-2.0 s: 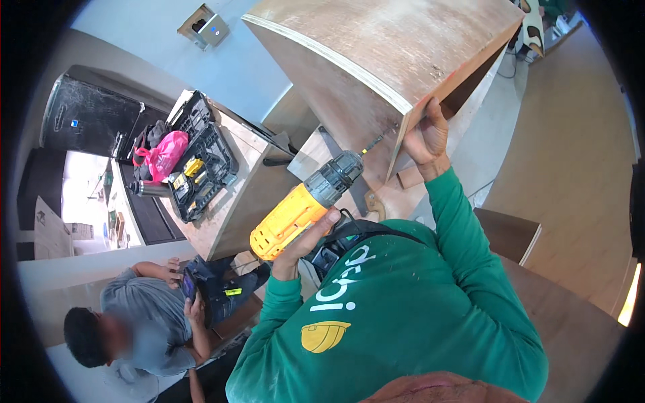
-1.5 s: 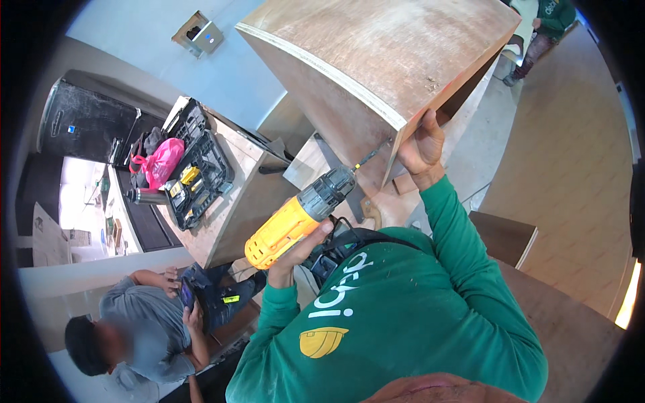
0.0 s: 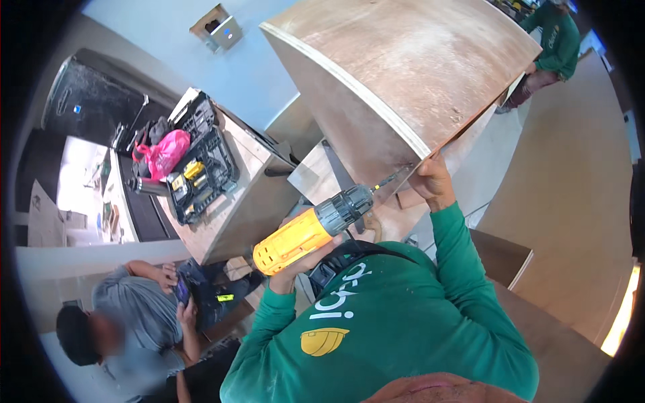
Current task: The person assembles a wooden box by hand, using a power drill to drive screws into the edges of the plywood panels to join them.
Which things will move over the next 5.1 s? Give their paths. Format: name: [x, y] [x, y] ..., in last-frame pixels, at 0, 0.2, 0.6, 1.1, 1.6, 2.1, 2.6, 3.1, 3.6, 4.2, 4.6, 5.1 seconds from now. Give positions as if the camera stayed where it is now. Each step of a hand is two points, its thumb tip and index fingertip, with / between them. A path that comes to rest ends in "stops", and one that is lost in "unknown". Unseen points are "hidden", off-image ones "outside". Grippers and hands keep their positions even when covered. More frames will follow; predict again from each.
yellow cordless drill: [311, 230] [314, 232] [313, 231] [311, 230] [313, 226] [315, 224] [316, 220] [316, 220] [317, 232] [376, 253] [468, 256] [465, 247]
open plywood box: [398, 86] [398, 83] [398, 86] [398, 89] [395, 91] [395, 91] [394, 90] [396, 87] [399, 82] [414, 88] stops
left hand: [337, 241]/[328, 222] [341, 238]/[332, 222] [341, 240]/[334, 225] [343, 241]/[338, 232] [343, 238]/[339, 232] [345, 235]/[341, 234] [345, 233]/[341, 227] [346, 230]/[342, 222] [343, 243]/[339, 230] [398, 272]/[398, 244] [429, 225]/[451, 184] [398, 151]/[373, 113]
right hand: [415, 167]/[412, 146] [422, 167]/[408, 129] [418, 168]/[409, 137] [412, 166]/[411, 144] [410, 167]/[410, 143] [410, 167]/[408, 140] [407, 168]/[406, 143] [409, 167]/[408, 143] [415, 156]/[407, 129] [390, 282]/[392, 237] [433, 261]/[446, 244] [449, 259]/[453, 242]

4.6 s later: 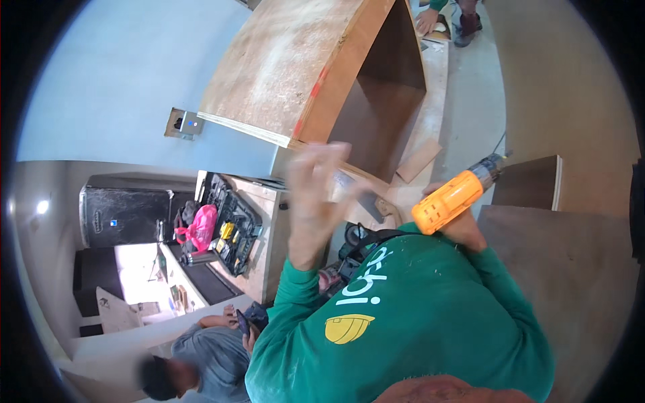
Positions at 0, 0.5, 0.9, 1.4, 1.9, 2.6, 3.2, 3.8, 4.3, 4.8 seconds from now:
yellow cordless drill: [458, 195] [457, 189] [445, 183] [441, 166] [445, 175] [447, 180] [448, 198] [446, 206] [448, 210] [439, 229]
open plywood box: [328, 81] [327, 79] [333, 68] [347, 70] [341, 72] [331, 72] [326, 77] [316, 78] [314, 80] [316, 89]
left hand: [363, 189]/[339, 147] [303, 148]/[266, 137] [291, 143]/[264, 141] [280, 147]/[253, 148] [286, 148]/[254, 147] [290, 145]/[264, 143] [302, 132]/[273, 131] [315, 123]/[284, 124] stops
right hand: [422, 218]/[427, 196] [444, 208]/[442, 190] [454, 209]/[449, 190] [453, 201]/[453, 197] [460, 208]/[458, 204] [460, 212]/[456, 199] [449, 232]/[450, 217] [446, 240]/[448, 223] [443, 241]/[443, 222] [428, 259]/[428, 237]

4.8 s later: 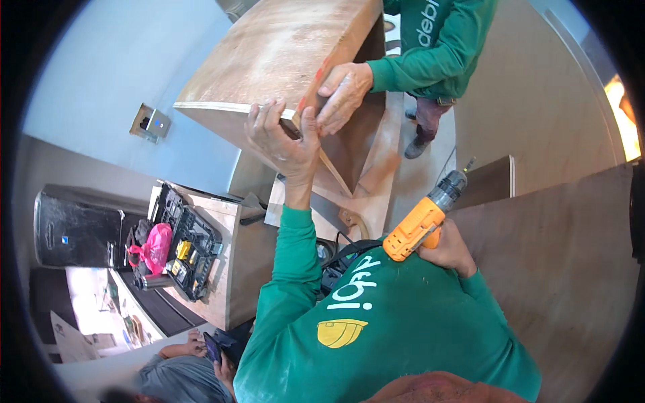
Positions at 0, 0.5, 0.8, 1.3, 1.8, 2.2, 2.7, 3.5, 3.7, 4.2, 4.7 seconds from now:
yellow cordless drill: [424, 216] [422, 213] [423, 201] [421, 186] [435, 189] [416, 189] [385, 188] [400, 112] [343, 37] [257, 49] [272, 41]
open plywood box: [297, 91] [311, 84] [314, 78] [314, 76] [320, 97] [314, 72] [313, 59] [313, 76] [296, 89] [306, 93] [294, 101]
left hand: [311, 109]/[282, 103] [301, 113]/[277, 105] [298, 115]/[277, 107] [298, 110]/[278, 103] [317, 86]/[306, 70] [318, 89]/[308, 70] [316, 91]/[308, 70] [306, 125]/[282, 107] [315, 128]/[282, 108] [320, 128]/[282, 106] [319, 138]/[287, 108]
right hand: [417, 246]/[414, 226] [421, 242]/[416, 219] [425, 229]/[417, 208] [430, 213]/[420, 192] [445, 210]/[434, 194] [433, 214]/[421, 197] [411, 208]/[397, 186] [417, 133]/[391, 108] [382, 64]/[348, 38] [293, 54]/[282, 49] [308, 42]/[290, 19]

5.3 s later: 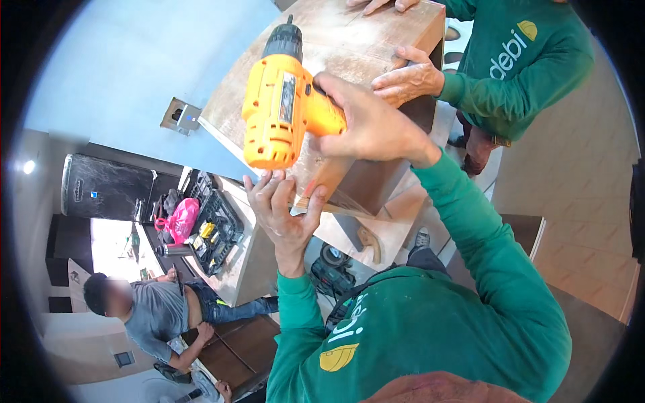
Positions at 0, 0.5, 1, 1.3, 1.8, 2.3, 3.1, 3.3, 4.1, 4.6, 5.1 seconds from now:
yellow cordless drill: [280, 99] [415, 231] [327, 283] [309, 268] [314, 269] [303, 265] [296, 282] [336, 321] [437, 294] [435, 276] [439, 286]
open plywood box: [338, 91] [298, 132] [298, 132] [298, 132] [336, 126] [342, 118] [343, 116] [332, 126] [351, 101] [333, 124] [334, 112]
left hand: [321, 191]/[295, 181] [301, 182]/[311, 161] [378, 183]/[387, 160] [387, 142]/[393, 125] [392, 185]/[383, 161] [384, 168]/[392, 160] [386, 171]/[395, 168] [403, 216]/[418, 191] [326, 185]/[332, 150] [331, 184]/[297, 167] [326, 180]/[290, 165]
right hand: [322, 145]/[316, 107] [364, 232]/[382, 200] [322, 282]/[333, 273] [306, 270]/[318, 261] [306, 270]/[322, 264] [299, 261]/[311, 265] [300, 278]/[315, 276] [336, 304]/[344, 308] [428, 301]/[438, 296] [429, 286]/[433, 283] [427, 293]/[430, 292]

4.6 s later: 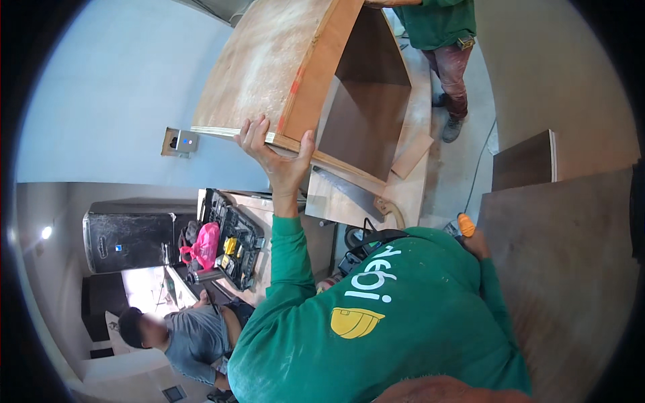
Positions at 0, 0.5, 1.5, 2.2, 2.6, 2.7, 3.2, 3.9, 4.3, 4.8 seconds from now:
yellow cordless drill: [465, 225] [475, 239] [480, 237] [498, 175] [478, 125] [475, 135] [490, 165] [504, 168] [512, 173] [510, 181]
open plywood box: [307, 96] [307, 86] [312, 70] [309, 79] [316, 72] [316, 73] [308, 76] stops
left hand: [310, 132]/[268, 118] [303, 129]/[264, 120] [305, 124]/[269, 115] [288, 142]/[258, 139] [280, 142]/[256, 139] [278, 144]/[255, 141] [282, 143]/[258, 141] [381, 102]/[363, 96] [437, 122]/[428, 113] [419, 196]/[410, 194]
right hand: [461, 237]/[465, 233] [464, 250]/[467, 249] [472, 243]/[472, 241] [501, 189]/[504, 187] [477, 139]/[476, 138] [477, 149]/[476, 148] [492, 180]/[496, 179] [502, 183]/[506, 185] [505, 176]/[510, 182] [502, 193]/[506, 198]

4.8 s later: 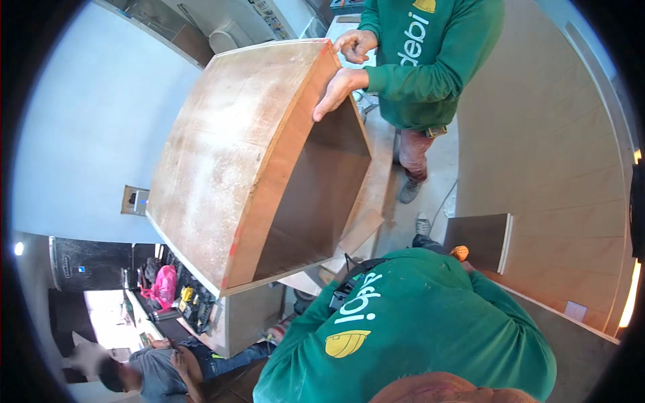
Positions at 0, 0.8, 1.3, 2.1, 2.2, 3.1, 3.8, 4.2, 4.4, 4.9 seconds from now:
yellow cordless drill: [460, 253] [441, 236] [442, 237] [448, 234] [450, 231] [442, 226] [449, 239] [463, 226] stops
open plywood box: [262, 166] [262, 166] [262, 166] [267, 164] [267, 171] [279, 178] [269, 183] [273, 171] [266, 174] [268, 159]
left hand: [364, 268]/[357, 262] [353, 266]/[349, 262] [333, 54]/[316, 38] [254, 45]/[253, 51] [245, 59]/[244, 62] [247, 104]/[235, 95] [246, 115]/[245, 103] [271, 125]/[260, 98] [283, 145]/[264, 106] [287, 142]/[275, 109]
right hand: [449, 265]/[453, 268] [441, 249]/[447, 249] [440, 249]/[442, 251] [446, 247]/[448, 247] [448, 242]/[449, 243] [338, 90]/[328, 65] [374, 145]/[373, 122] [436, 209]/[436, 199] [458, 232]/[460, 225] [454, 239]/[459, 237]

